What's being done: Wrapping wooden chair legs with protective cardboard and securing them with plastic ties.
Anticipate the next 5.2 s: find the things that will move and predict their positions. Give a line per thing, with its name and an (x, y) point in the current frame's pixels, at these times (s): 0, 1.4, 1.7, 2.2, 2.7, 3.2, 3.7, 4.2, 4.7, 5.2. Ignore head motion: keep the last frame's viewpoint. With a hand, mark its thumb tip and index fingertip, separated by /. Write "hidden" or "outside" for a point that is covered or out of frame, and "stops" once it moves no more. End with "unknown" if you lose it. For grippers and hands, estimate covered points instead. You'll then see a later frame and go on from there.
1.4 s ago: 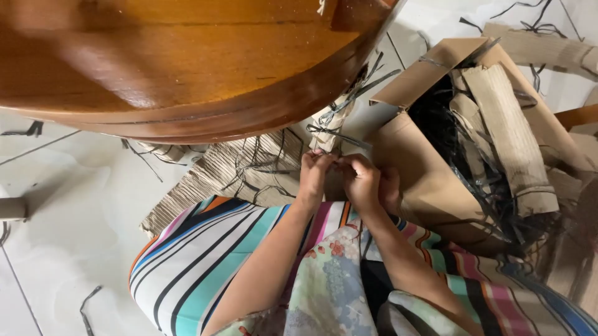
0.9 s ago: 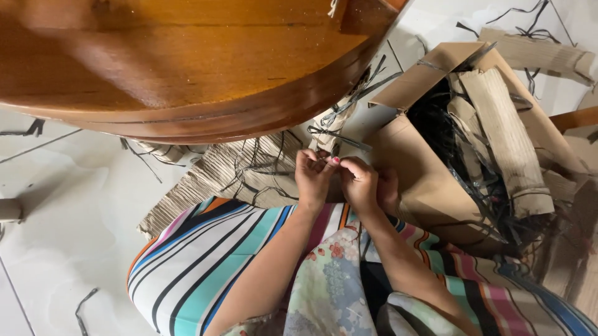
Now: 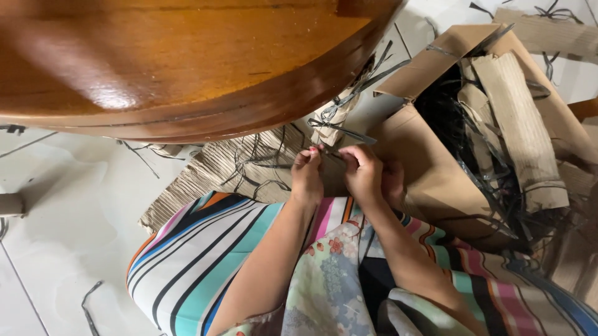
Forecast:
black plastic tie: (329, 154) (340, 149) (341, 149) (334, 155) (334, 154) (327, 148) (320, 144) (320, 146) (324, 147) (321, 140)
left hand: (314, 145)/(314, 151) (327, 152)/(326, 148) (328, 152)/(325, 147) (331, 151)/(328, 145) (326, 147)/(324, 145) (327, 146)/(325, 147) (322, 142)/(319, 140) (317, 152)/(319, 145) stops
right hand: (343, 154)/(338, 152) (348, 138)/(353, 143) (353, 147)/(353, 144) (336, 162)/(337, 159) (326, 166)/(326, 164) (325, 151)/(333, 154) (322, 145)/(322, 143) (320, 145)/(324, 142) (327, 146)/(326, 143) (326, 143)/(326, 138)

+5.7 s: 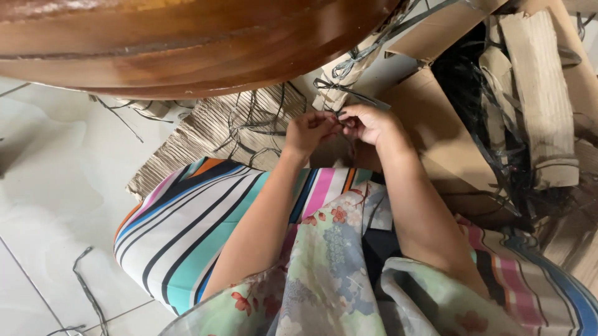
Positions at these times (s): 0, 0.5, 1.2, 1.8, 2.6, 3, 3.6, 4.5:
black plastic tie: (340, 119) (339, 116) (333, 121) (327, 98) stops
black plastic tie: hidden hidden hidden hidden (417, 114) (411, 110) (396, 123) (367, 137)
left hand: (332, 119)/(332, 115) (332, 119)/(332, 118) (319, 115)/(321, 115) (347, 166)/(346, 159) (378, 151)/(387, 147) (373, 138)/(379, 139) (381, 152)/(392, 151) (371, 158)/(374, 162)
right hand: (337, 117)/(342, 115) (342, 123)/(350, 115) (348, 130)/(347, 127) (367, 184)/(362, 175) (403, 129)/(414, 118) (394, 127)/(395, 116) (402, 130)/(407, 119) (347, 186)/(341, 193)

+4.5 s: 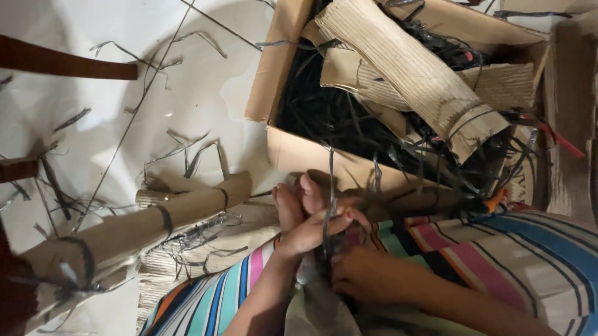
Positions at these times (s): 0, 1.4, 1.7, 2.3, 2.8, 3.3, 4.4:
long corrugated cardboard strip: (411, 73) (411, 73) (411, 73) (411, 73) (411, 73) (411, 73) (385, 86)
black plastic tie: (329, 215) outside (308, 317) hidden hidden hidden hidden
left hand: (350, 222)/(359, 207) outside/(265, 334) (308, 311)/(308, 290) (353, 312)/(317, 268) (390, 262)/(396, 233) (393, 221)/(401, 187) (403, 213)/(415, 198)
right hand: (339, 289)/(338, 293) outside (306, 318)/(302, 307) (422, 296)/(415, 282) (430, 243)/(424, 225) (412, 205)/(411, 176) (398, 222)/(394, 203)

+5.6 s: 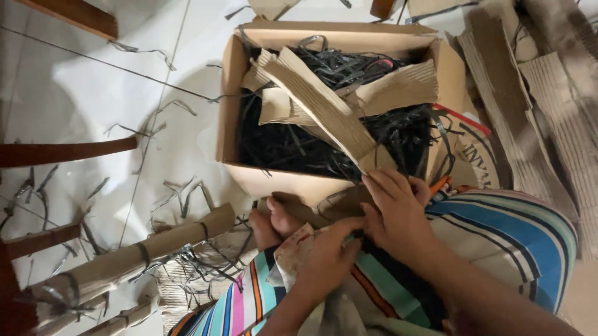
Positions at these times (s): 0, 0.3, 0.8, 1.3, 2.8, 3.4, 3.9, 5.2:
round-seat wooden chair: (19, 294) (19, 294) (19, 294) (19, 294) outside outside outside outside
long corrugated cardboard strip: (322, 112) (305, 203) outside outside outside stops
left hand: (354, 247)/(364, 223) (333, 250)/(281, 205) (250, 297)/(257, 281) outside outside outside outside outside
right hand: (365, 209)/(364, 178) (326, 267)/(328, 265) outside outside (160, 306)/(152, 265) outside/(136, 333) outside outside

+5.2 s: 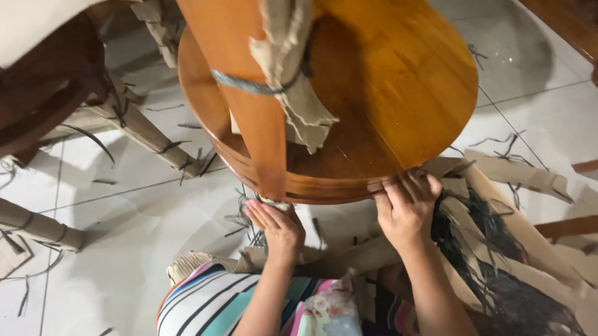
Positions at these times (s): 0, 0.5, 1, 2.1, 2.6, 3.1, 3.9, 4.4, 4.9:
round-seat wooden chair: (332, 89) (325, 101) (280, 172) stops
long corrugated cardboard strip: (350, 257) (350, 257) (350, 257) (371, 241) (352, 254) (362, 243) (401, 256) (373, 228) (353, 242)
left hand: (284, 216)/(266, 201) (251, 203)/(213, 175) (345, 240)/(327, 222) (356, 281)/(344, 238) (358, 289)/(363, 279) (359, 283)/(370, 259) (347, 253)/(361, 273) (337, 243)/(350, 243) (294, 248)/(292, 243)
right hand: (372, 179)/(375, 184) (308, 200)/(309, 195) (368, 221)/(396, 199) (379, 254)/(382, 237) (389, 263)/(397, 251) (379, 271)/(401, 244) (374, 252)/(378, 238) (369, 244)/(397, 216) (311, 265)/(306, 258)

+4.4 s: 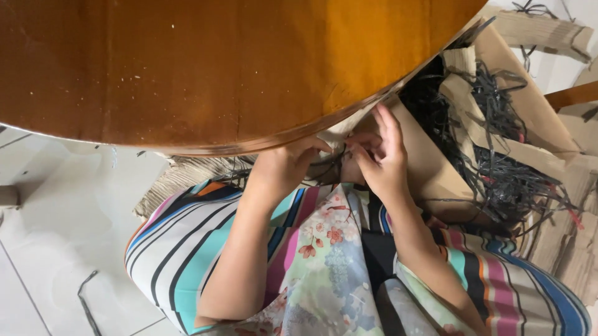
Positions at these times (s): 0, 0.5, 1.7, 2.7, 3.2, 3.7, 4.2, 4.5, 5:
long corrugated cardboard strip: (350, 126) (326, 152) stops
black plastic tie: hidden (288, 172) (355, 170) (356, 190) (390, 158) (424, 94) (379, 144) (373, 144) (386, 155)
left hand: (313, 152)/(328, 150) (270, 166)/(267, 160) (313, 173)/(323, 175) (319, 184)/(324, 191) (305, 175)/(308, 178) (293, 166)/(296, 162) (301, 143)/(301, 137) (308, 137)/(309, 131) (292, 156)/(293, 148)
right hand: (354, 146)/(384, 105) (294, 179)/(288, 173) (392, 172)/(389, 164) (393, 199)/(392, 187) (442, 184)/(438, 179) (430, 114)/(421, 113) (378, 86)/(385, 104) (367, 90)/(383, 104) (368, 109)/(371, 120)

